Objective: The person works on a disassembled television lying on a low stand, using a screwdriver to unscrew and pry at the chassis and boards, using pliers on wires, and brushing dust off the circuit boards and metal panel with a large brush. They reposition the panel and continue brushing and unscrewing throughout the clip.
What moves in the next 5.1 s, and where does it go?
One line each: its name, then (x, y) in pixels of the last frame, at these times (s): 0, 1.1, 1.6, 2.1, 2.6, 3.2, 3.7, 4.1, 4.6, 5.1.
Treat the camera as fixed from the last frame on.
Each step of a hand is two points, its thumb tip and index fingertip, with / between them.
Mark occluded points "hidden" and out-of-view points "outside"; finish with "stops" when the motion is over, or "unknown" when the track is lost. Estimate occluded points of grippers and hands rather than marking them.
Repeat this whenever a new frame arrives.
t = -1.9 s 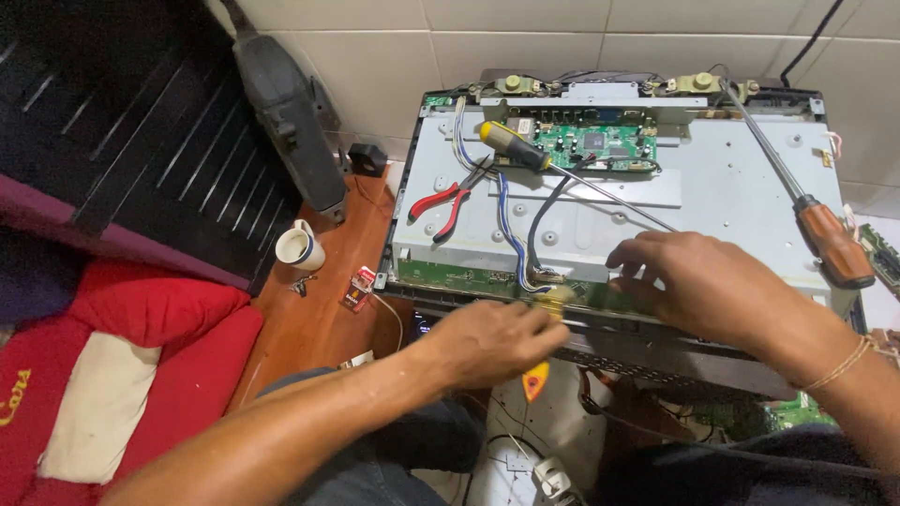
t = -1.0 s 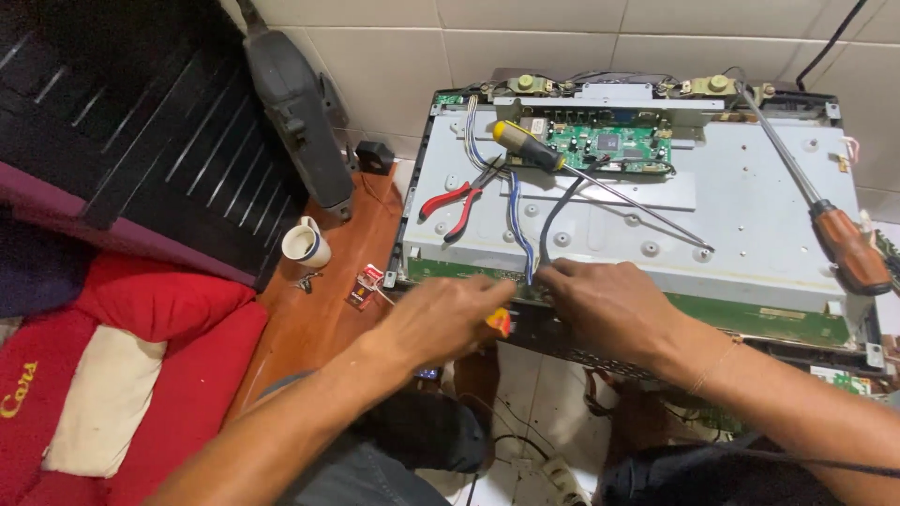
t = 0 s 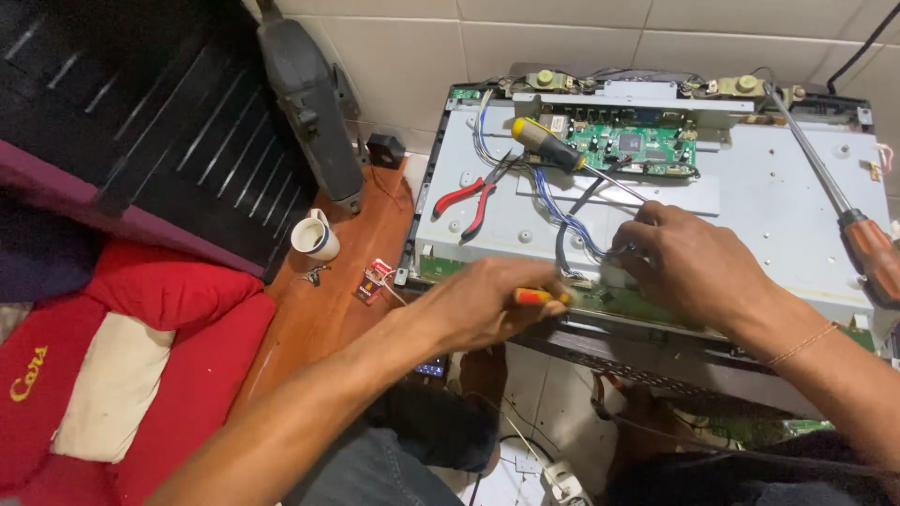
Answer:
yellow-handled paintbrush: (546, 297) (491, 254) (453, 251) (435, 232) (448, 237) (425, 240) (424, 236) (429, 230) (406, 204) (385, 195)
left hand: (556, 308)/(556, 308) (496, 280)/(490, 272) (469, 269)/(457, 270) (408, 233)/(425, 222) (460, 253)/(452, 252) (440, 257)/(418, 267) (446, 256)/(437, 256) (442, 249)/(430, 244) (424, 219)/(410, 234) (401, 199)/(405, 207)
right hand: (615, 258)/(618, 247) (626, 263)/(624, 247) (627, 261)/(624, 247) (624, 260)/(625, 248) (630, 269)/(628, 246) (636, 274)/(629, 244) (639, 275)/(627, 247) (639, 276)/(629, 246) (653, 278)/(631, 244) (638, 266)/(630, 248)

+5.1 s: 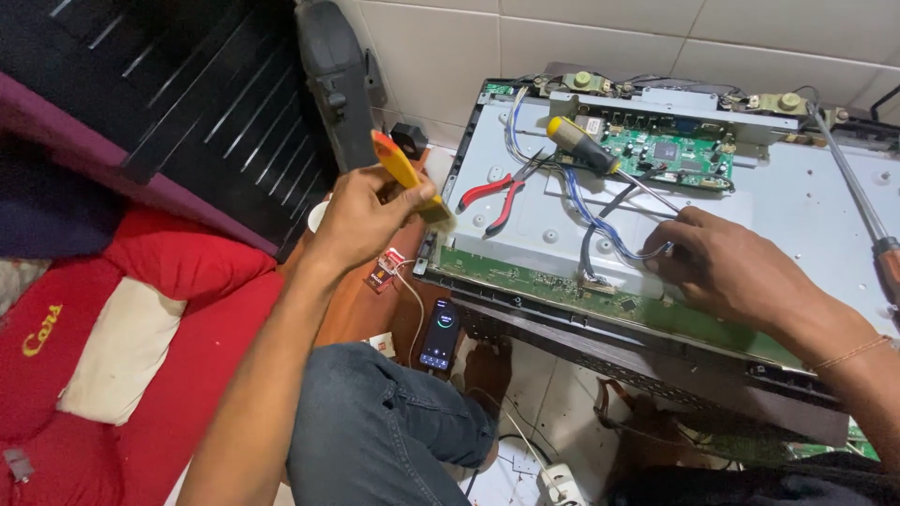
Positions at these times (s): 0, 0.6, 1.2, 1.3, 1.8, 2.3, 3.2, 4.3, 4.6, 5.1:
yellow-handled paintbrush: (412, 180) (471, 201) (466, 205) (473, 214) (466, 207) (499, 208) (511, 203) (534, 176) (536, 166) (449, 127)
blue and white wire bundle: (588, 214) (584, 214) (589, 212) (589, 213) (590, 214) (583, 215) (586, 214) (586, 209) (589, 209) (557, 180)
left hand: (429, 185)/(431, 194) (485, 216)/(480, 219) (481, 224)/(463, 218) (489, 231)/(468, 230) (482, 233)/(479, 225) (511, 236)/(508, 226) (519, 222)/(520, 217) (552, 185)/(540, 195) (554, 180)/(540, 185) (465, 124)/(465, 128)
right hand: (658, 272)/(651, 254) (651, 269)/(651, 256) (661, 279)/(646, 253) (658, 283)/(646, 255) (661, 288)/(646, 253) (660, 279)/(644, 258) (659, 277)/(646, 259) (663, 278)/(655, 255) (651, 263)/(646, 241) (638, 239)/(645, 222)

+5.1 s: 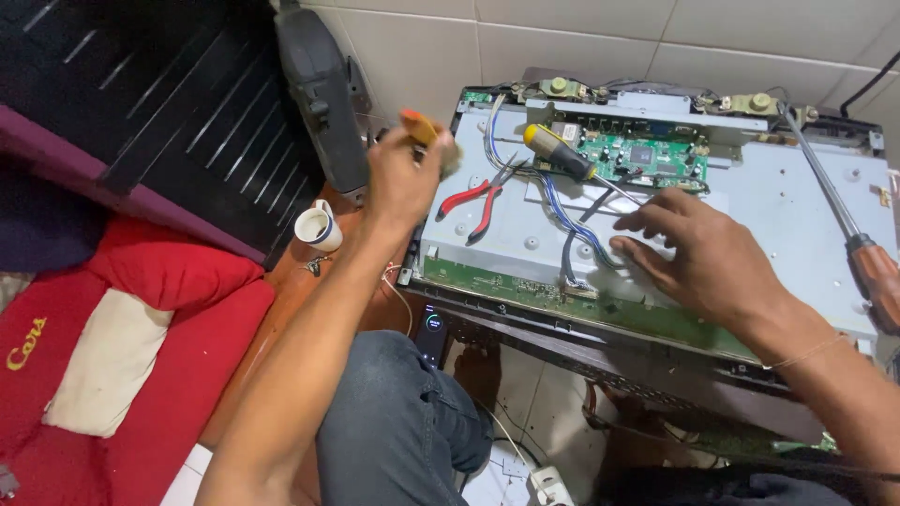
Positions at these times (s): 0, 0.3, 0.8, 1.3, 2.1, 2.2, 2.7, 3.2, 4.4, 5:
yellow-handled paintbrush: (429, 138) (455, 164) (445, 135) (407, 104) (392, 213) (398, 216) (360, 276) (461, 228) outside (832, 250)
yellow and black screwdriver: (592, 174) (592, 174) (592, 174) (592, 174) (592, 174) (592, 174) (592, 174) (592, 174) (608, 181) (568, 180)
red-handled pliers: (487, 191) (487, 191) (478, 201) (474, 198) (486, 201) (487, 201) (490, 204) hidden (516, 211) (516, 211)
left hand: (444, 134)/(445, 138) (470, 177)/(467, 179) (456, 138)/(458, 132) (419, 103)/(419, 102) (404, 219)/(400, 244) (412, 230)/(404, 248) (376, 274)/(376, 300) (460, 246)/(453, 244) (673, 241)/(721, 225) (646, 185)/(644, 190)
right hand: (617, 246)/(623, 229) (546, 240)/(535, 209) (484, 269)/(488, 242) (514, 248)/(501, 235) (518, 250)/(510, 235) (518, 248)/(508, 234) (505, 243)/(506, 234) (422, 292)/(450, 236) outside (801, 270)/(793, 260)

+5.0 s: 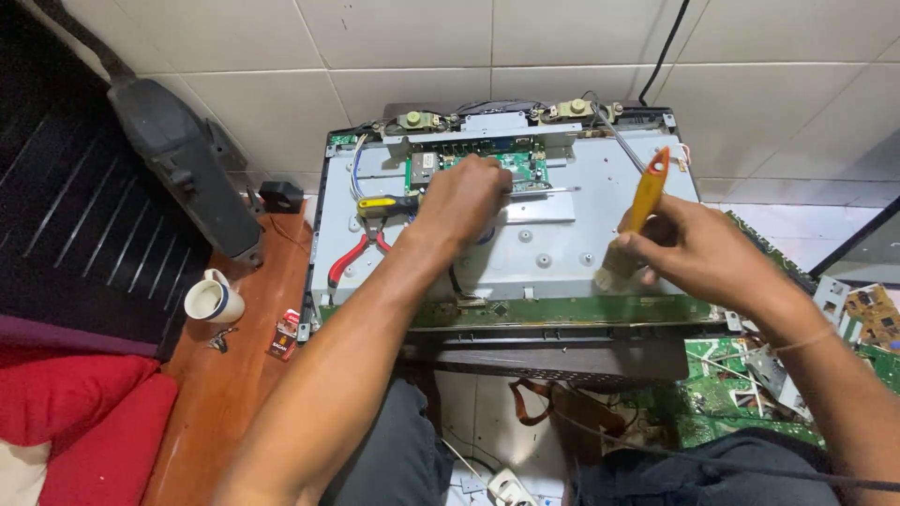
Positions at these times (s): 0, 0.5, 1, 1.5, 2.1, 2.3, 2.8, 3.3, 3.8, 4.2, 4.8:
yellow-handled paintbrush: (636, 219) (660, 198) (640, 252) (657, 244) (783, 218) (755, 274) (737, 215) (768, 212) (737, 196) (800, 197) (741, 272)
yellow and black screwdriver: (433, 202) (436, 198) (436, 200) (437, 200) (435, 201) (437, 200) (432, 211) (433, 232) stops
long orange-handled screwdriver: (636, 162) (636, 162) (636, 162) (636, 162) (636, 162) (636, 162) (738, 172) (774, 172) (695, 200) (462, 255) (318, 219)
left hand: (497, 194)/(497, 198) (506, 192)/(494, 184) (506, 198)/(494, 189) (505, 199)/(498, 188) (501, 196)/(496, 187) (500, 198)/(496, 186) (508, 204)/(498, 193) (505, 202)/(498, 188) (714, 264)/(689, 194) (461, 230)/(485, 197) (338, 222)/(297, 239)
right hand: (618, 240)/(616, 233) (634, 220)/(634, 208) (632, 278)/(621, 275) (662, 273)/(647, 260) (742, 247)/(751, 230) (734, 300)/(718, 287) (705, 217)/(705, 227) (730, 221)/(723, 206) (664, 214)/(661, 204) (765, 215)/(742, 215) (714, 296)/(729, 313)

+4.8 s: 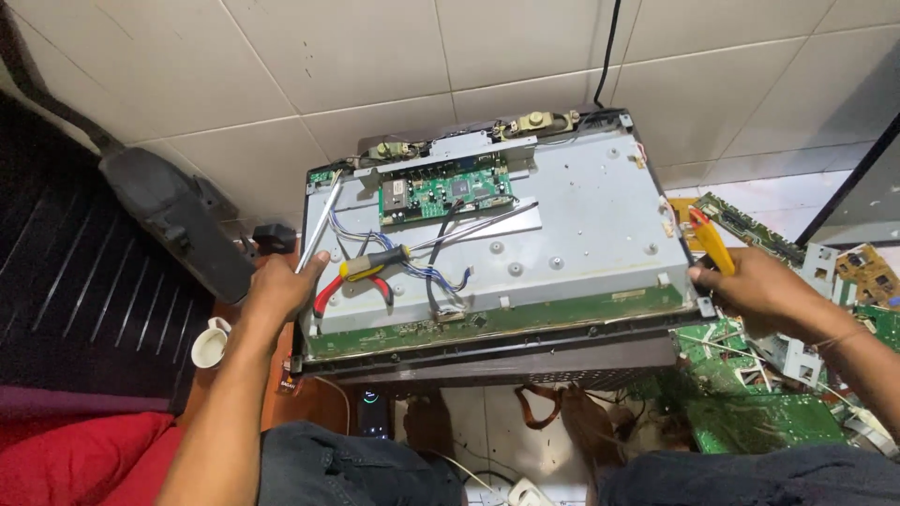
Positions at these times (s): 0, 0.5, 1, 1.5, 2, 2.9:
yellow-handled paintbrush: (714, 249) (690, 295) (728, 226) (723, 230) (690, 237) (568, 424)
long orange-handled screwdriver: (308, 253) (287, 243) (404, 232) (384, 229) (415, 241) (421, 208)
disassembled television panel: (492, 236) (477, 253) stops
left hand: (325, 253)/(290, 274) (309, 242)/(292, 257) (408, 244)/(405, 239) (397, 245)/(387, 243) (418, 252)/(411, 246) (423, 225)/(423, 229)
right hand: (692, 275)/(711, 290) (670, 327)/(684, 339) (710, 203)/(698, 247) (698, 229)/(697, 258) (669, 246)/(684, 270) (575, 419)/(617, 429)

